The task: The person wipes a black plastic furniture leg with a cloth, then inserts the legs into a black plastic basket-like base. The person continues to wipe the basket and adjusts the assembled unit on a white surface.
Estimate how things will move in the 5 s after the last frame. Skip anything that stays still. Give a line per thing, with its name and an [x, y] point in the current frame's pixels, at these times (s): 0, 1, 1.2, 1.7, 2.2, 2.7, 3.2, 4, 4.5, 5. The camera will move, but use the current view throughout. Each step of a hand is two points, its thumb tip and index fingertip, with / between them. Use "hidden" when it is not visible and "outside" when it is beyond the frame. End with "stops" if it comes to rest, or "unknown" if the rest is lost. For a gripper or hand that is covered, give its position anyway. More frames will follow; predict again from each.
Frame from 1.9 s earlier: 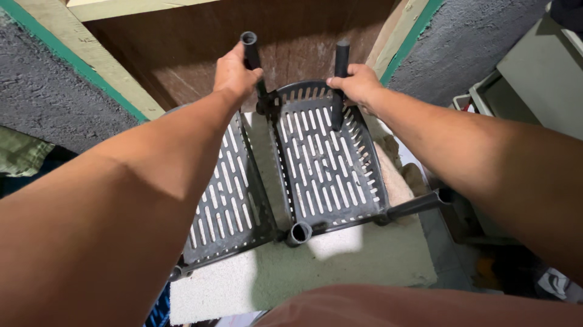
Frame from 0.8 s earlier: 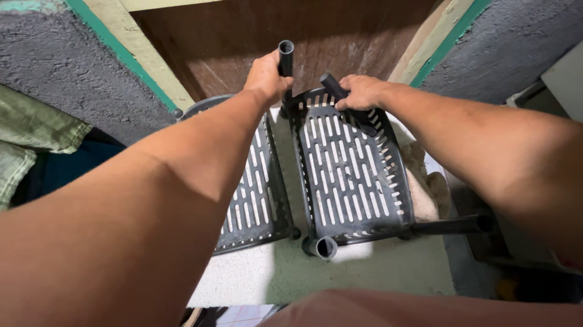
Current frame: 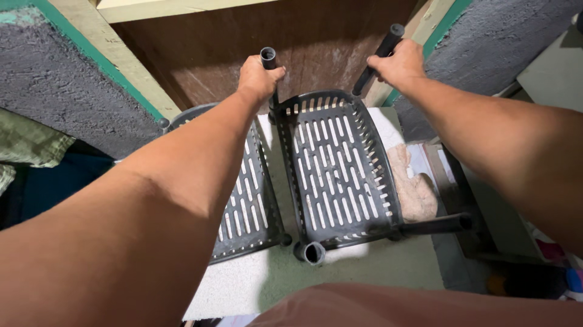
black plastic tube leg: [378, 60] [368, 59] [368, 59] [366, 70] [352, 77] stops
black slotted basket base with legs: [335, 171] [335, 171] [331, 166] [335, 190] [329, 209] stops
black slotted basket with corner knobs: [244, 195] [244, 195] [244, 195] [244, 195] [244, 195] [207, 225] [209, 212] [214, 210] [152, 232] [54, 286]
beige cloth: [413, 186] [413, 186] [413, 186] [413, 186] [413, 186] [399, 181] [421, 120] [327, 142] [240, 167] [92, 234]
left hand: [284, 71]/[275, 74] [285, 142]/[278, 145] [293, 162]/[288, 164] [285, 184]/[283, 181] [219, 221]/[218, 203] [256, 234]/[251, 233] [191, 231]/[156, 213] [191, 238]/[168, 231] [121, 228]/[117, 226] [68, 270]/[69, 222]
right hand: [371, 60]/[379, 63] [362, 139]/[376, 147] [367, 145]/[374, 151] [374, 159]/[377, 166] [395, 195]/[380, 172] [409, 186]/[408, 180] [460, 103]/[452, 84] [354, 122]/[332, 94] [242, 150]/[222, 129] [123, 259]/[64, 241]

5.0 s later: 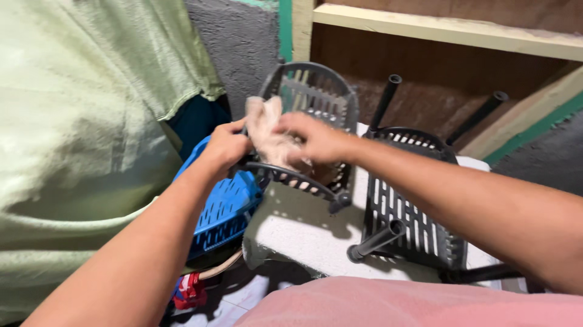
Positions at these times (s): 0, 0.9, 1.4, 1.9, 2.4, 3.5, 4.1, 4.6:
black slotted basket with corner knobs: [305, 127] [299, 146] [303, 133] [303, 146] [301, 132] [301, 134] [300, 158] [309, 167]
beige cloth: [271, 134] [313, 113] [322, 114] [301, 147] [295, 148] [281, 159] [296, 118] [315, 112]
left hand: [251, 148]/[261, 123] [242, 140]/[259, 109] [247, 128]/[268, 101] [245, 144]/[266, 122] [244, 139]/[258, 111] [245, 145]/[257, 119] [245, 148]/[264, 124] [234, 155]/[261, 126]
right hand: [289, 153]/[272, 125] [315, 127]/[311, 112] [329, 119]/[322, 103] [298, 138]/[280, 123] [292, 154]/[282, 140] [286, 172]/[273, 159] [295, 91]/[290, 73] [309, 79]/[294, 67]

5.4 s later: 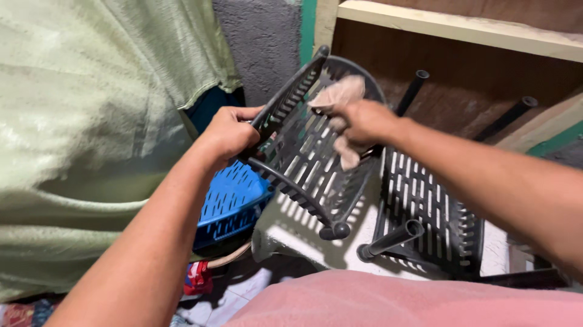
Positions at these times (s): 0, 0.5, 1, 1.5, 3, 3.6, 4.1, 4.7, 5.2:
black slotted basket with corner knobs: [314, 147] [328, 121] [328, 113] [265, 102] [537, 162] [516, 169] [511, 172] [507, 177] [505, 172]
beige cloth: [341, 109] [306, 148] [291, 150] [329, 155] [488, 302] stops
left hand: [258, 138]/[277, 110] [276, 132]/[280, 104] [276, 123]/[276, 100] [213, 126]/[224, 95] [473, 182]/[464, 133] [452, 198]/[442, 151] [442, 203]/[431, 158] [435, 203]/[437, 159] [435, 201]/[447, 160]
right hand: [348, 138]/[331, 115] [304, 157]/[286, 139] [305, 175]/[283, 158] [356, 181]/[342, 171] outside outside/[577, 187] outside/[578, 191] outside/[577, 194] outside/[573, 187]

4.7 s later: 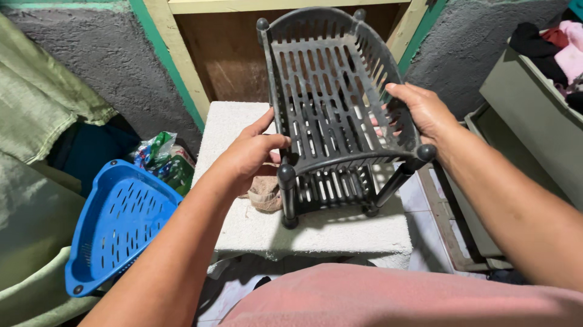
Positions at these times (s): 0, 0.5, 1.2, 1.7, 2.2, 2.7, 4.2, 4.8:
black slotted basket with corner knobs: [332, 98] [328, 95] [327, 93] [329, 98] [332, 98] [333, 98] [333, 110] [331, 111]
left hand: [287, 143]/[280, 107] [283, 141]/[286, 104] [279, 139]/[277, 98] [282, 143]/[279, 106] [294, 141]/[279, 101] [293, 136]/[280, 99] [277, 43]/[271, 33] [279, 40]/[274, 30]
right hand: [391, 86]/[385, 91] [387, 82]/[379, 87] [384, 80]/[376, 82] [404, 97]/[386, 110] [403, 179]/[393, 171] [404, 183]/[393, 168] [364, 22]/[359, 23] [367, 26]/[361, 30]

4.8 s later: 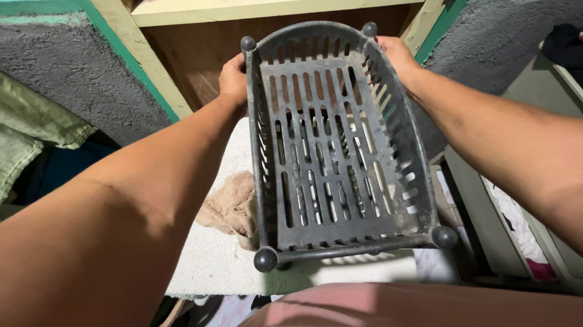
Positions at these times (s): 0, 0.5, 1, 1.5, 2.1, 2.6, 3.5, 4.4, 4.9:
black slotted basket with corner knobs: [332, 145] [332, 149] [330, 150] [327, 152] [322, 151] [330, 154] [334, 154] [336, 138] [339, 139]
left hand: [269, 72]/[262, 60] [270, 71]/[266, 61] [265, 73]/[262, 67] [259, 75]/[258, 64] [253, 72]/[252, 62] [261, 76]/[258, 71] [258, 54]/[233, 57] [274, 108]/[287, 123] [279, 102]/[294, 121]
right hand: [369, 48]/[363, 53] [366, 59]/[360, 63] [367, 54]/[361, 60] [363, 59]/[357, 63] [362, 67]/[355, 67] [370, 57]/[362, 64] [367, 43]/[362, 47] [389, 104]/[383, 107] [392, 110]/[386, 101]

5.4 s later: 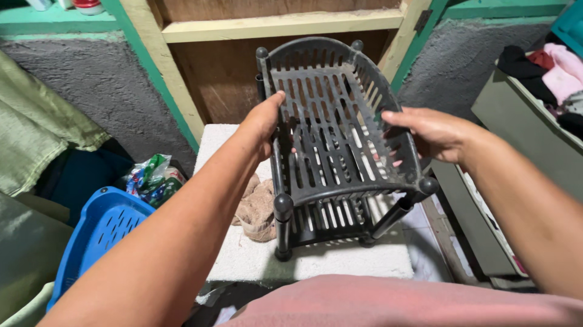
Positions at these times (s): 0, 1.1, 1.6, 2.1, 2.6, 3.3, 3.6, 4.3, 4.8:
black slotted basket with corner knobs: [332, 127] [336, 131] [334, 127] [334, 135] [339, 134] [337, 139] [335, 144] stops
left hand: [283, 91]/[298, 112] [289, 98]/[309, 126] [281, 215]/[301, 207] [289, 225]/[301, 218] [275, 181]/[289, 172] [255, 93]/[260, 76] [270, 86]/[271, 75] [274, 90]/[277, 84] [277, 88]/[277, 79]
right hand: [384, 114]/[382, 129] [402, 153]/[392, 153] [334, 202]/[327, 182] [344, 210]/[333, 196] [339, 217]/[335, 200] [455, 197]/[438, 190] [448, 171]/[416, 175] [431, 166]/[409, 175] [420, 170]/[405, 179]

